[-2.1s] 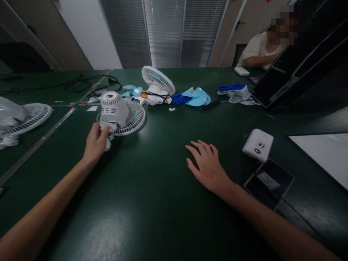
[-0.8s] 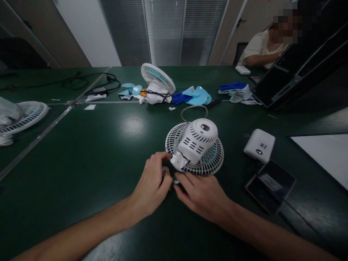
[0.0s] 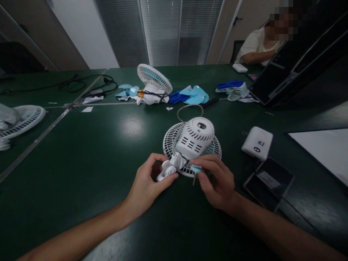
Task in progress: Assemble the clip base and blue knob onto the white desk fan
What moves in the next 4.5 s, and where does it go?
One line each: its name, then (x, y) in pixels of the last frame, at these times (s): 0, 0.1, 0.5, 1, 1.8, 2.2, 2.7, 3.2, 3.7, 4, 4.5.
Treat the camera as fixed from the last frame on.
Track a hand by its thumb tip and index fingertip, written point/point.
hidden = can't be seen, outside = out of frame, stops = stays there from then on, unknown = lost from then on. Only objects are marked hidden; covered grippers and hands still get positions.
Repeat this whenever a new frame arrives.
white plastic clip base connector: (166, 171) (167, 171) (169, 164) (176, 169) (177, 172) stops
light blue screw knob: (196, 169) (195, 168) (191, 167) (193, 170) (188, 167) stops
left hand: (176, 175)/(168, 164) (177, 175)/(168, 164) (177, 167)/(171, 158) (179, 178)/(177, 164) (180, 179)/(179, 166) (180, 183)/(181, 165) stops
right hand: (201, 175)/(193, 167) (199, 171)/(193, 164) (195, 172)/(190, 163) (198, 175)/(193, 164) (194, 175)/(189, 173) (193, 177)/(185, 178) (193, 175)/(187, 168) (193, 166)/(191, 163) (194, 176)/(190, 168) stops

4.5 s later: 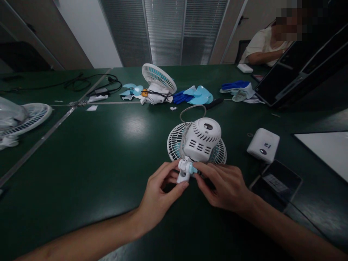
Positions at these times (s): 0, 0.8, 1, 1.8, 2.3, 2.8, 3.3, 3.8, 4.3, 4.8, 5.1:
right hand: (199, 176)/(194, 167) (203, 179)/(197, 176) (204, 180)/(197, 171) (208, 176)/(198, 168) (208, 183)/(197, 174) (208, 182)/(196, 171) (210, 175)/(199, 167) (210, 185)/(198, 174) (211, 179)/(199, 170) (210, 184)/(197, 173) (209, 177)/(198, 168)

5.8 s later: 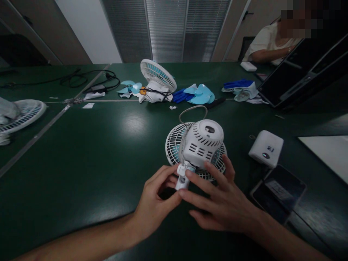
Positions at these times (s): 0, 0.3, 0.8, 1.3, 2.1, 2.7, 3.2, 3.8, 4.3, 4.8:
right hand: (193, 206)/(180, 193) (190, 213)/(178, 191) (190, 205)/(177, 191) (228, 169)/(241, 200) (198, 176)/(201, 190) (200, 179)/(199, 184) (200, 181)/(198, 180) (200, 182)/(198, 176) (203, 183)/(198, 174) (204, 181)/(198, 174)

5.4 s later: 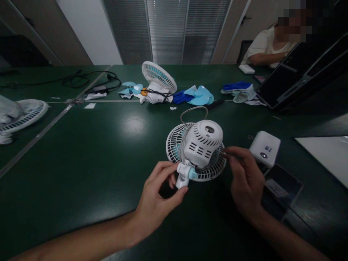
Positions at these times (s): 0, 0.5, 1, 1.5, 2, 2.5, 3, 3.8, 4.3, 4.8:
white desk fan head: (199, 146) (198, 146) (191, 140) (192, 141) (193, 140) (191, 139) (189, 139) (76, 109) (70, 109) (70, 109)
white plastic clip base connector: (183, 176) (180, 173) (162, 158) (188, 174) (189, 175) (158, 153) (153, 146) (46, 126) (45, 123) (47, 123)
light blue screw knob: (192, 174) (190, 171) (170, 155) (194, 168) (196, 169) (164, 149) (160, 144) (52, 122) (51, 118) (82, 142)
left hand: (184, 187)/(184, 166) (187, 180)/(180, 163) (169, 161)/(168, 151) (183, 180)/(178, 167) (180, 180)/(178, 162) (165, 154)/(167, 142) (161, 148)/(163, 140) (64, 125)/(50, 119) (63, 122)/(43, 115) (62, 123)/(40, 118)
right hand: (230, 159)/(223, 152) (204, 168)/(221, 143) (213, 158)/(221, 141) (212, 159)/(220, 141) (212, 159)/(218, 142) (219, 158)/(222, 147) (218, 158)/(220, 148) (217, 161)/(213, 155) (216, 161)/(211, 157) (216, 161)/(211, 158)

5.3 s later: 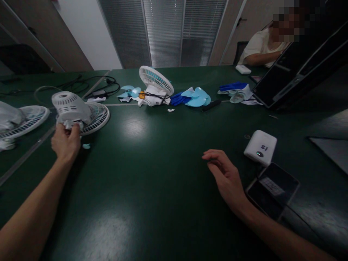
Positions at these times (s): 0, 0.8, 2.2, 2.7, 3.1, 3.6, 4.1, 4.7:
white desk fan head: (78, 113) (170, 134) (190, 144) stops
white plastic clip base connector: (69, 127) (155, 154) (162, 176) (156, 164) (159, 178) (165, 168) (179, 177) (183, 180)
light blue screw knob: (86, 146) hidden hidden (203, 168) (198, 175) (193, 177) (194, 173) (191, 172)
left hand: (80, 126)/(75, 130) (162, 156)/(163, 153) (169, 177)/(164, 159) (161, 169)/(162, 156) (165, 180)/(168, 166) (169, 173)/(167, 158) (177, 192)/(179, 166) (180, 200)/(182, 168)
right hand: (209, 161)/(204, 160) (200, 170)/(194, 170) (176, 222)/(171, 221) (203, 173)/(202, 164) (198, 179)/(195, 171) (195, 182)/(193, 175) (198, 180)/(194, 175) (199, 178)/(193, 170)

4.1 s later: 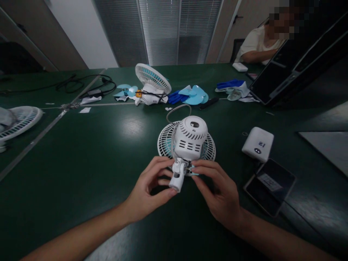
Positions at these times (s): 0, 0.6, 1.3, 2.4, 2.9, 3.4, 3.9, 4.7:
white plastic clip base connector: (177, 176) (182, 178) stops
left hand: (176, 191)/(177, 165) (179, 199)/(180, 166) (179, 198)/(180, 166) (179, 197)/(181, 167) (175, 176)/(178, 167) (176, 170)/(177, 170) stops

